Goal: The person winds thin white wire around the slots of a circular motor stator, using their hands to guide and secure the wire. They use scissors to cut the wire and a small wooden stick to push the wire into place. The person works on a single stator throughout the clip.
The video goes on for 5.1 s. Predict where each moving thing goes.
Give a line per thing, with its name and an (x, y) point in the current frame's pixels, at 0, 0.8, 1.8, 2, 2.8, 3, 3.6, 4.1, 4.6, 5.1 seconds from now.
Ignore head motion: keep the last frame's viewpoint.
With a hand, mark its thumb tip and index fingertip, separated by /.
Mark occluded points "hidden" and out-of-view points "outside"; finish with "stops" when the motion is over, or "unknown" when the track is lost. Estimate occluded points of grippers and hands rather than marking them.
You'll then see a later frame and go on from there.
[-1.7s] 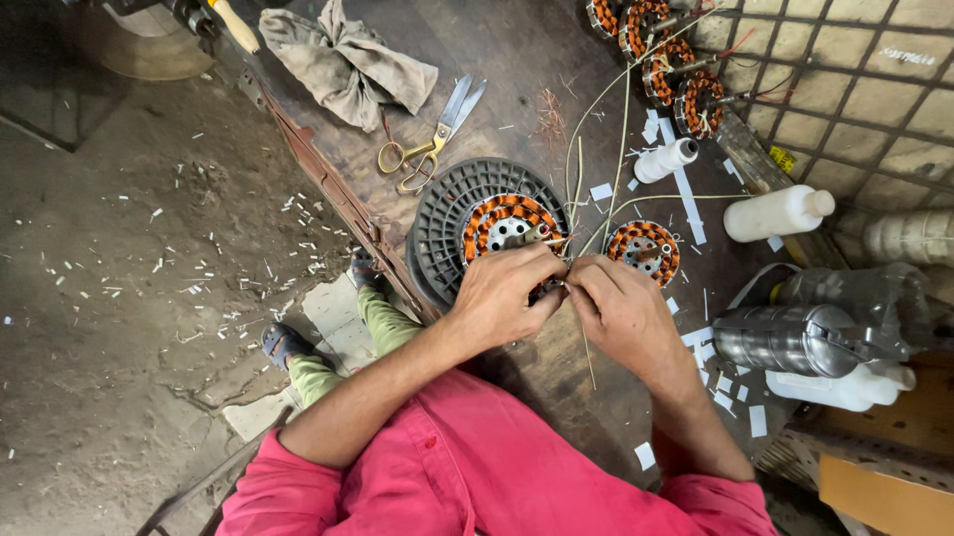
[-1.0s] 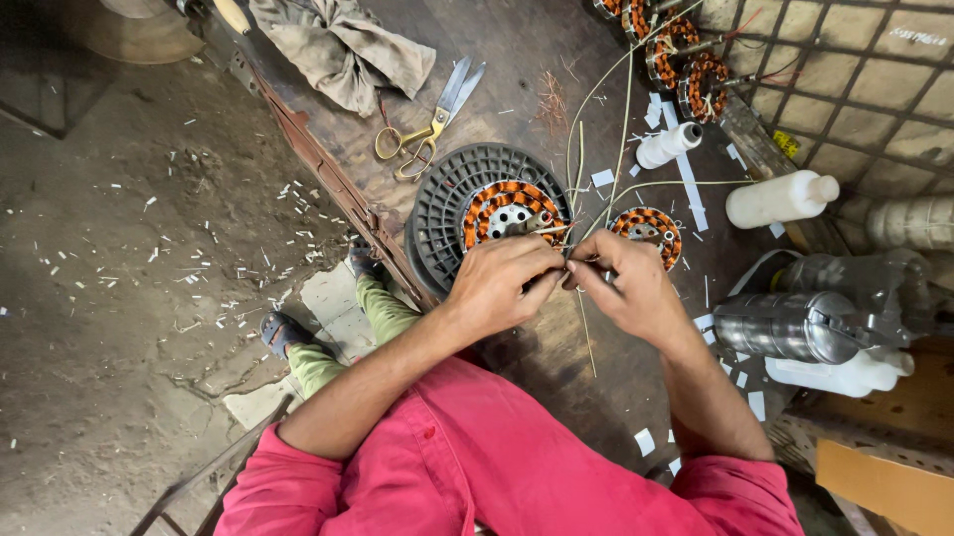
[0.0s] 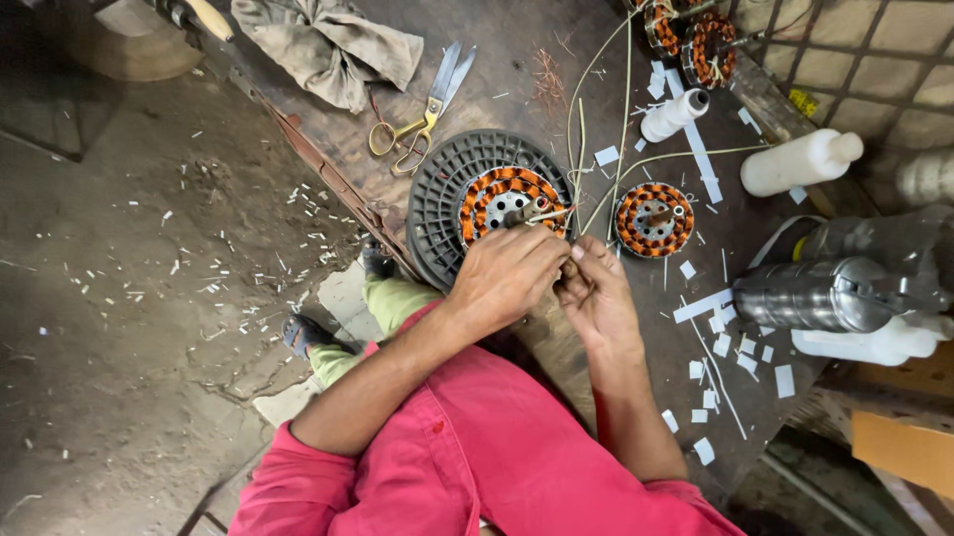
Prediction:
right hand: (577, 249)/(580, 253) (565, 268)/(573, 270) (581, 261)/(581, 254) (578, 254)/(578, 255) (577, 268)/(577, 277) (580, 268)/(578, 275) (589, 274)/(585, 267) (565, 269)/(571, 258) (574, 282)/(576, 273) (569, 271)/(573, 265)

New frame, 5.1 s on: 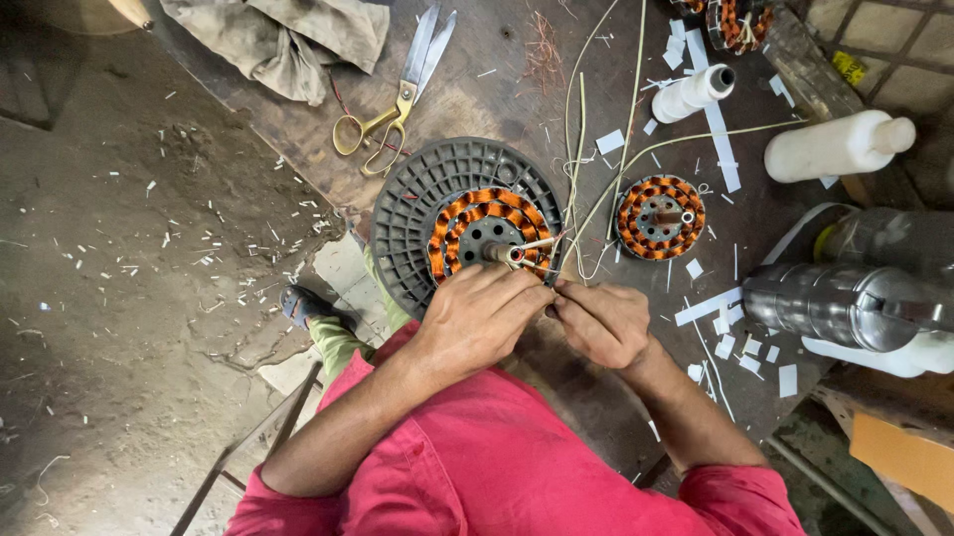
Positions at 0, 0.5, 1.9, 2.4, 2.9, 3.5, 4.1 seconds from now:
right hand: (558, 296)/(561, 293) (564, 297)/(558, 306) (586, 289)/(599, 277) (565, 289)/(565, 287) (563, 290)/(567, 290) (565, 304)/(563, 292) (549, 311)/(554, 301)

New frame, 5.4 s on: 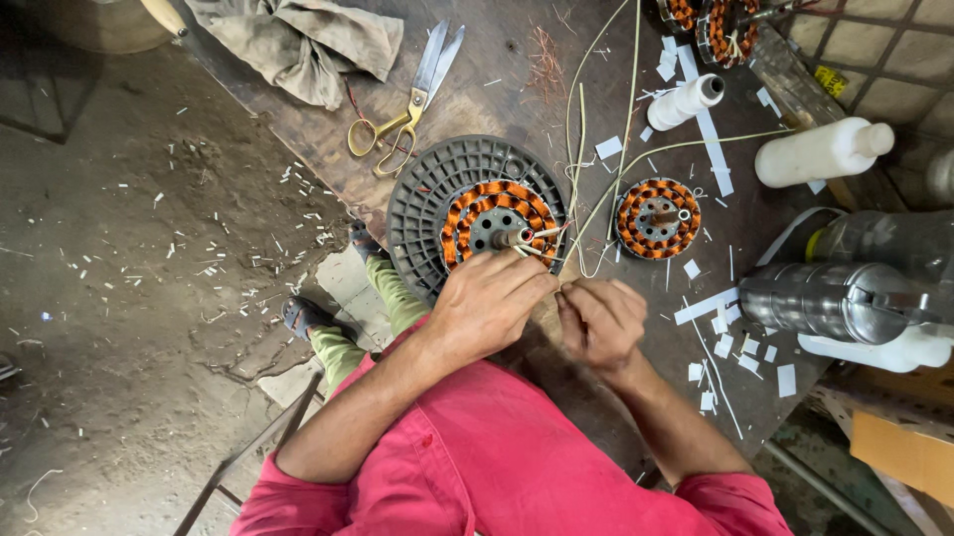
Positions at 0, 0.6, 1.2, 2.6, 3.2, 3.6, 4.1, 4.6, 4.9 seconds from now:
right hand: (562, 289)/(568, 288) (563, 286)/(570, 279) (590, 281)/(608, 269) (551, 295)/(554, 283) (557, 289)/(555, 294) (562, 281)/(570, 279) (562, 298)/(561, 295) (560, 281)/(569, 281) (557, 294)/(563, 286)

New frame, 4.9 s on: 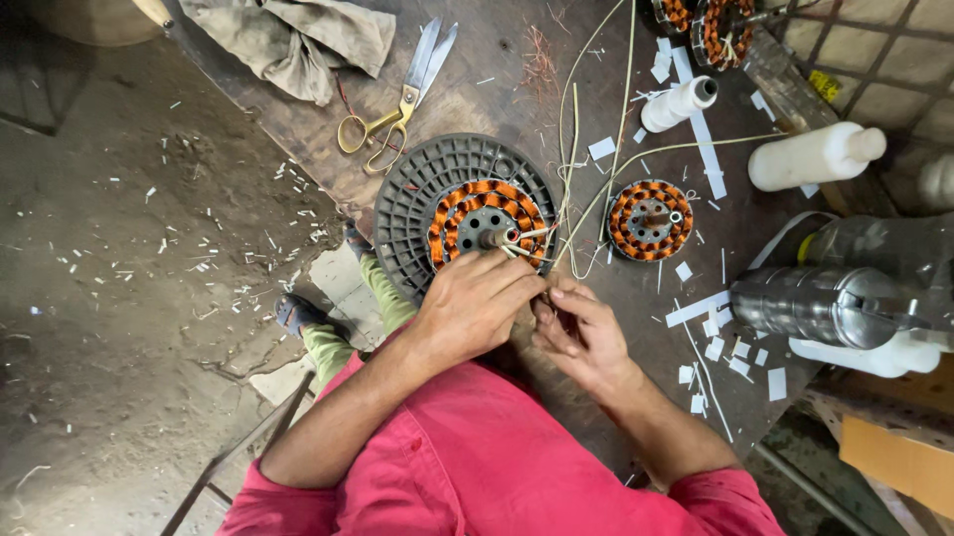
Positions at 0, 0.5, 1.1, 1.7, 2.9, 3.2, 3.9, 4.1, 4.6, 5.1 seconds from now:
thin copper lead wire: (547, 290) (546, 290) (547, 291) (550, 294) (544, 289) (545, 295) (547, 288) (546, 293) (544, 292) (553, 315)
right hand: (546, 301)/(552, 293) (554, 290)/(560, 290) (550, 294)/(559, 293) (550, 304)/(561, 286) (549, 292)/(556, 293) (555, 292)/(547, 299) (552, 294)/(559, 292) (548, 294)/(543, 293) (546, 297)/(551, 295) (580, 330)/(574, 340)

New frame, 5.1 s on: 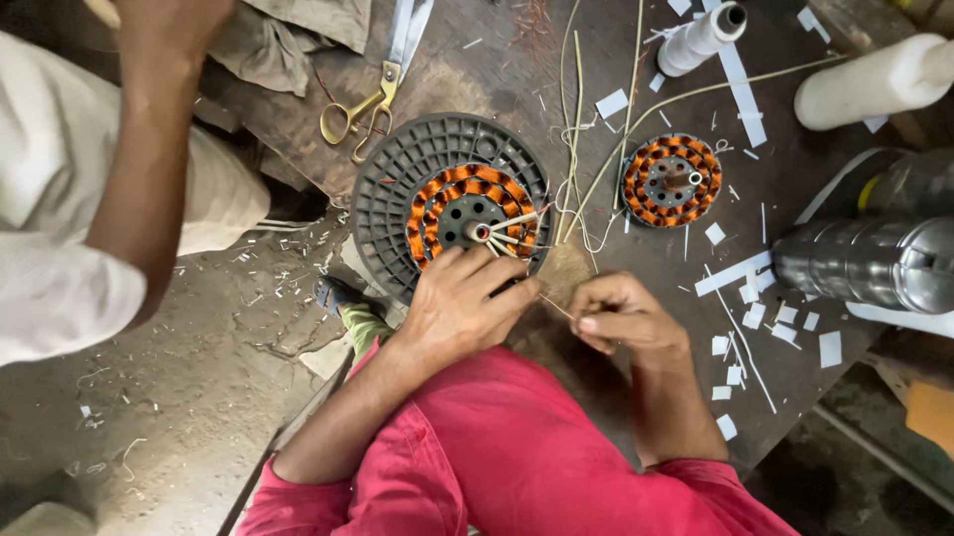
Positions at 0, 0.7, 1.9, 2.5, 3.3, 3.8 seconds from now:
gold-handled scissors: (383, 89) (383, 89) (383, 89) (399, 48) outside (542, 161)
thin copper lead wire: (555, 305) (508, 268) (499, 267) (483, 264) (475, 276) (475, 278)
left hand: (520, 300)/(533, 284) (498, 279)/(503, 274) (481, 303)/(492, 303) (469, 316)/(477, 308) (460, 326)/(469, 319) (478, 315)/(472, 298)
right hand: (588, 318)/(584, 328) (566, 247)/(568, 226) (547, 248)/(557, 225) (370, 105)/(383, 64) (494, 11)/outside (523, 116)/(515, 108)

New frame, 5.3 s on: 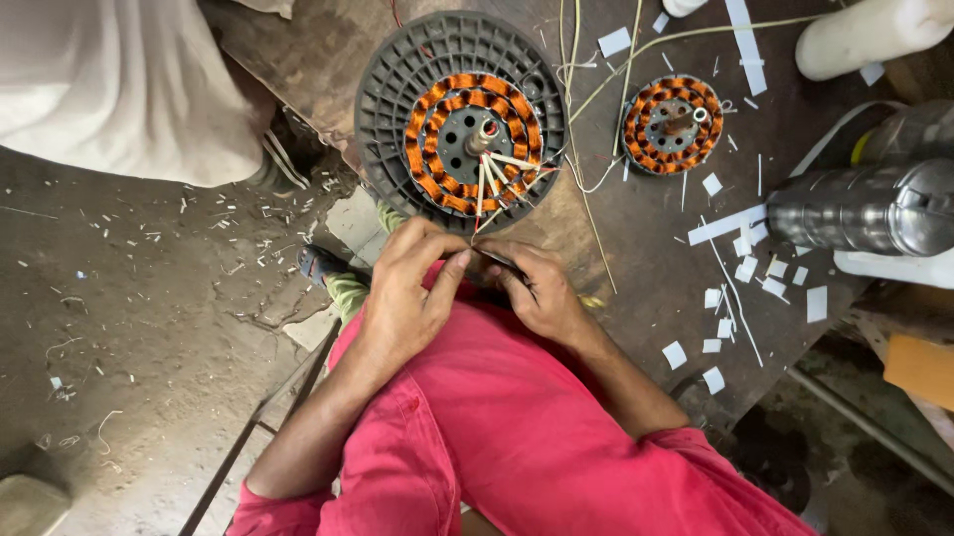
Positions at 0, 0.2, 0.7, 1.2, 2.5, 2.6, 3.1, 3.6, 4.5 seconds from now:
gold-handled scissors: (514, 268) (507, 264) (497, 254) (569, 235) (581, 223) (581, 220) (566, 211) (589, 208) (633, 201)
thin copper lead wire: (474, 241) (472, 235) (474, 223) hidden (518, 203) stops
left hand: (462, 256)/(462, 248) (463, 250)/(461, 243) (463, 244)/(460, 235) (522, 240)/(534, 214) (516, 258)/(539, 246) (515, 258)/(538, 247) (522, 262)/(544, 243) (574, 213)/(594, 182) (548, 285)/(569, 257)
right hand: (503, 268)/(482, 243) (494, 260)/(480, 236) (485, 243)/(491, 247) (550, 235)/(550, 243) (538, 242)/(524, 237) (539, 240)/(526, 235) (536, 227)/(534, 238) (560, 236)/(544, 231) (556, 218)/(543, 208)

